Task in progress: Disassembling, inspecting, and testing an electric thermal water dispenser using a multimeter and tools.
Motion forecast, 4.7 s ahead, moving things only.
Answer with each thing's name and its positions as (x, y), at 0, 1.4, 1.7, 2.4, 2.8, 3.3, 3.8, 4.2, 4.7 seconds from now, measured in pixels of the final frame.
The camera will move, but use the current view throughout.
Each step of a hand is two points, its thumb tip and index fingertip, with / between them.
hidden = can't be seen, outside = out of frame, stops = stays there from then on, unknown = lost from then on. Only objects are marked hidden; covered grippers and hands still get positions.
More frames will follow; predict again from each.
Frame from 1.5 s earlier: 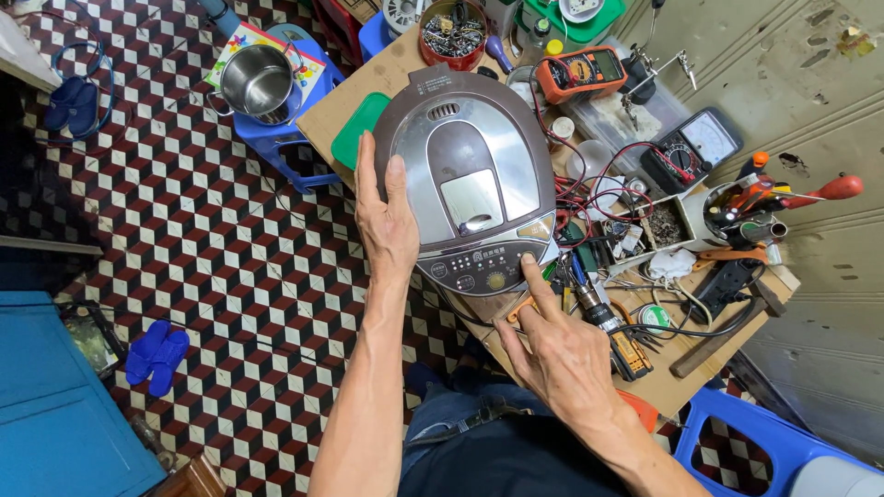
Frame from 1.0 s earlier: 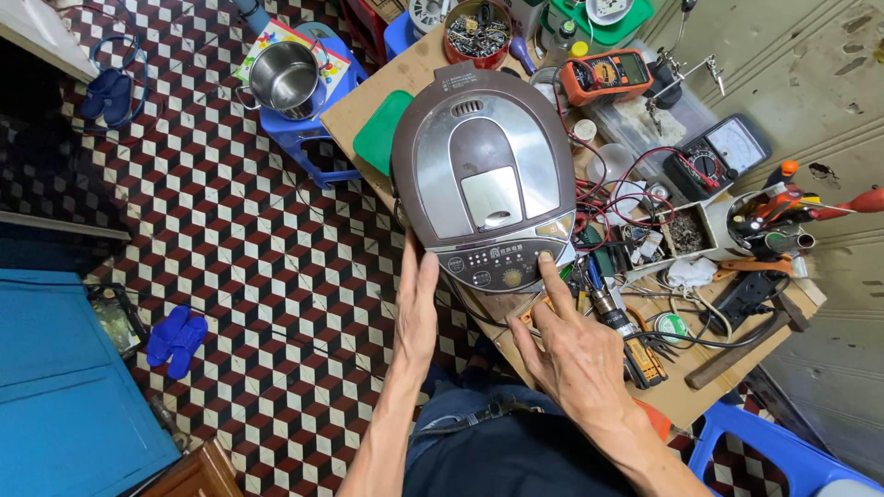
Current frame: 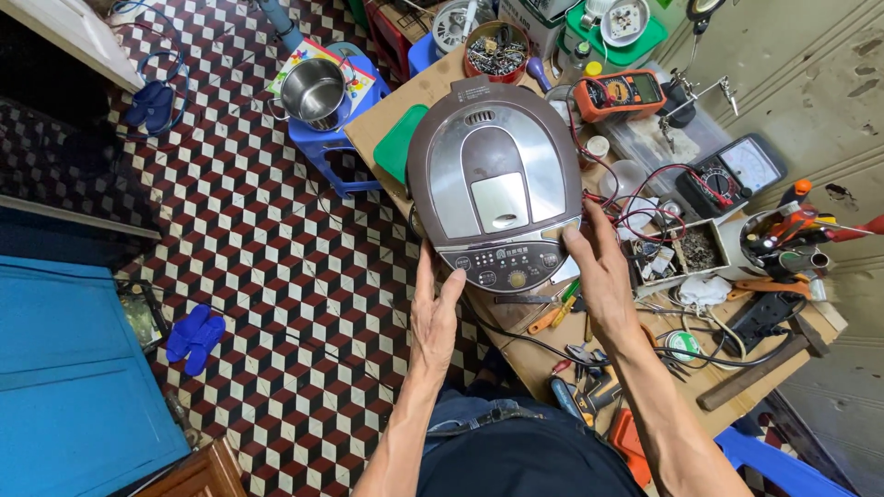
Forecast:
left hand: (457, 273)/(430, 237) (452, 268)/(425, 236) (453, 270)/(422, 236) (452, 269)/(421, 236) (477, 280)/(422, 231) stops
right hand: (571, 231)/(582, 201) (564, 224)/(558, 199) (563, 225)/(557, 200) (561, 223)/(554, 199) stops

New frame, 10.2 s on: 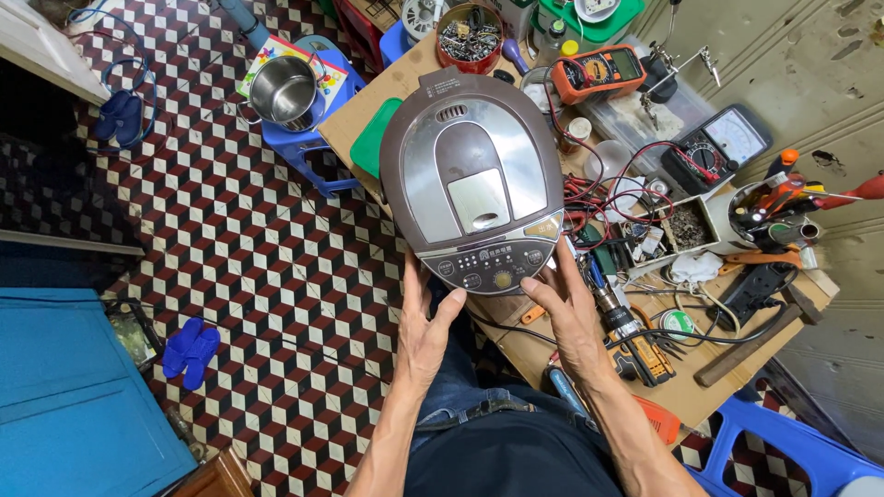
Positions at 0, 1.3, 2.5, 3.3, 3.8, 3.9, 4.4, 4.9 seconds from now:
left hand: (462, 293)/(414, 239) (462, 295)/(411, 240) (460, 294)/(411, 242) (435, 280)/(409, 236) (442, 271)/(407, 231) stops

